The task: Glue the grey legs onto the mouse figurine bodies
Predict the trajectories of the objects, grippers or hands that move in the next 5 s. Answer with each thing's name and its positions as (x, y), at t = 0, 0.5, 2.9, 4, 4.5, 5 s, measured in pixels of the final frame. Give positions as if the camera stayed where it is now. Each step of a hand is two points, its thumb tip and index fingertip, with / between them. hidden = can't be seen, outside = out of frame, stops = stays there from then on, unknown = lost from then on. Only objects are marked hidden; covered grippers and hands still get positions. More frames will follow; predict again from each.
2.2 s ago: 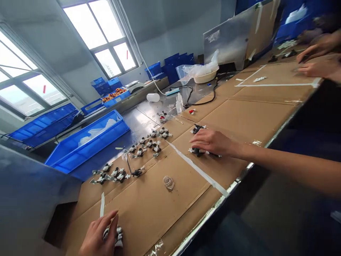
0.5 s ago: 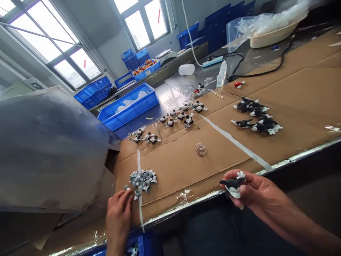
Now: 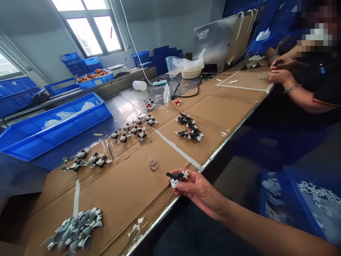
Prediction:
black and white mouse figurine body: (176, 178) (177, 169) (154, 159) (153, 156) (153, 158) (158, 153)
grey cone-shaped leg piece: (85, 240) (123, 221) hidden hidden (145, 201) (144, 201)
right hand: (177, 184)/(172, 174) (173, 175)/(170, 164) (155, 162)/(149, 159) (151, 161)/(150, 157) (152, 162)/(149, 158) (156, 159)/(156, 152)

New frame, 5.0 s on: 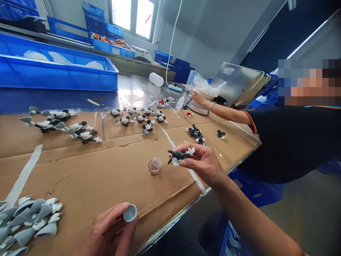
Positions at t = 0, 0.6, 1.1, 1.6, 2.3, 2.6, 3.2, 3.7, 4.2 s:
black and white mouse figurine body: (180, 156) (177, 196) (174, 203) (172, 204) (171, 206) (172, 206) (170, 205) (171, 210) (170, 214)
grey cone-shaped leg piece: (139, 213) (147, 217) (143, 217) (144, 218) (145, 218) (144, 218) (141, 220) (141, 223) (142, 226)
right hand: (177, 162)/(174, 153) (174, 207)/(170, 190) (170, 214)/(168, 195) (169, 216)/(166, 197) (171, 216)/(165, 202) (172, 214)/(166, 201) (174, 217)/(165, 203) (172, 218)/(165, 207) (168, 219)/(170, 208)

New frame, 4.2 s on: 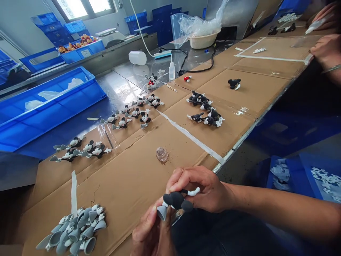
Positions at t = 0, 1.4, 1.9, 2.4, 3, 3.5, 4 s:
black and white mouse figurine body: (178, 201) (191, 217) (190, 217) (191, 217) (192, 220) outside hidden
grey cone-shaped leg piece: (163, 210) hidden hidden (176, 226) (178, 228) outside outside
right hand: (177, 204)/(175, 196) (202, 232)/(183, 211) (202, 230)/(183, 209) (200, 233)/(182, 207) (195, 224)/(185, 211) outside unknown

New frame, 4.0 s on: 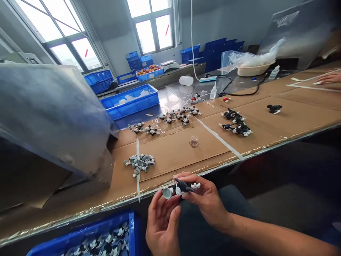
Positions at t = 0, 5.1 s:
translucent glue squeeze bottle: (214, 92) (211, 138)
right hand: (182, 196)/(178, 184) (204, 147)/(213, 134)

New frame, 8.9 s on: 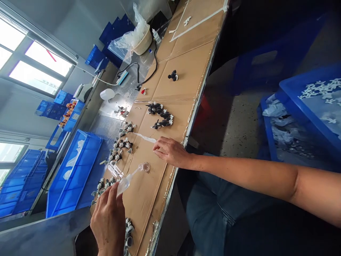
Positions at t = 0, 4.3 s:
left hand: (118, 191)/(118, 184) (140, 208)/(142, 203)
right hand: (155, 151)/(154, 152) (149, 162)/(146, 153)

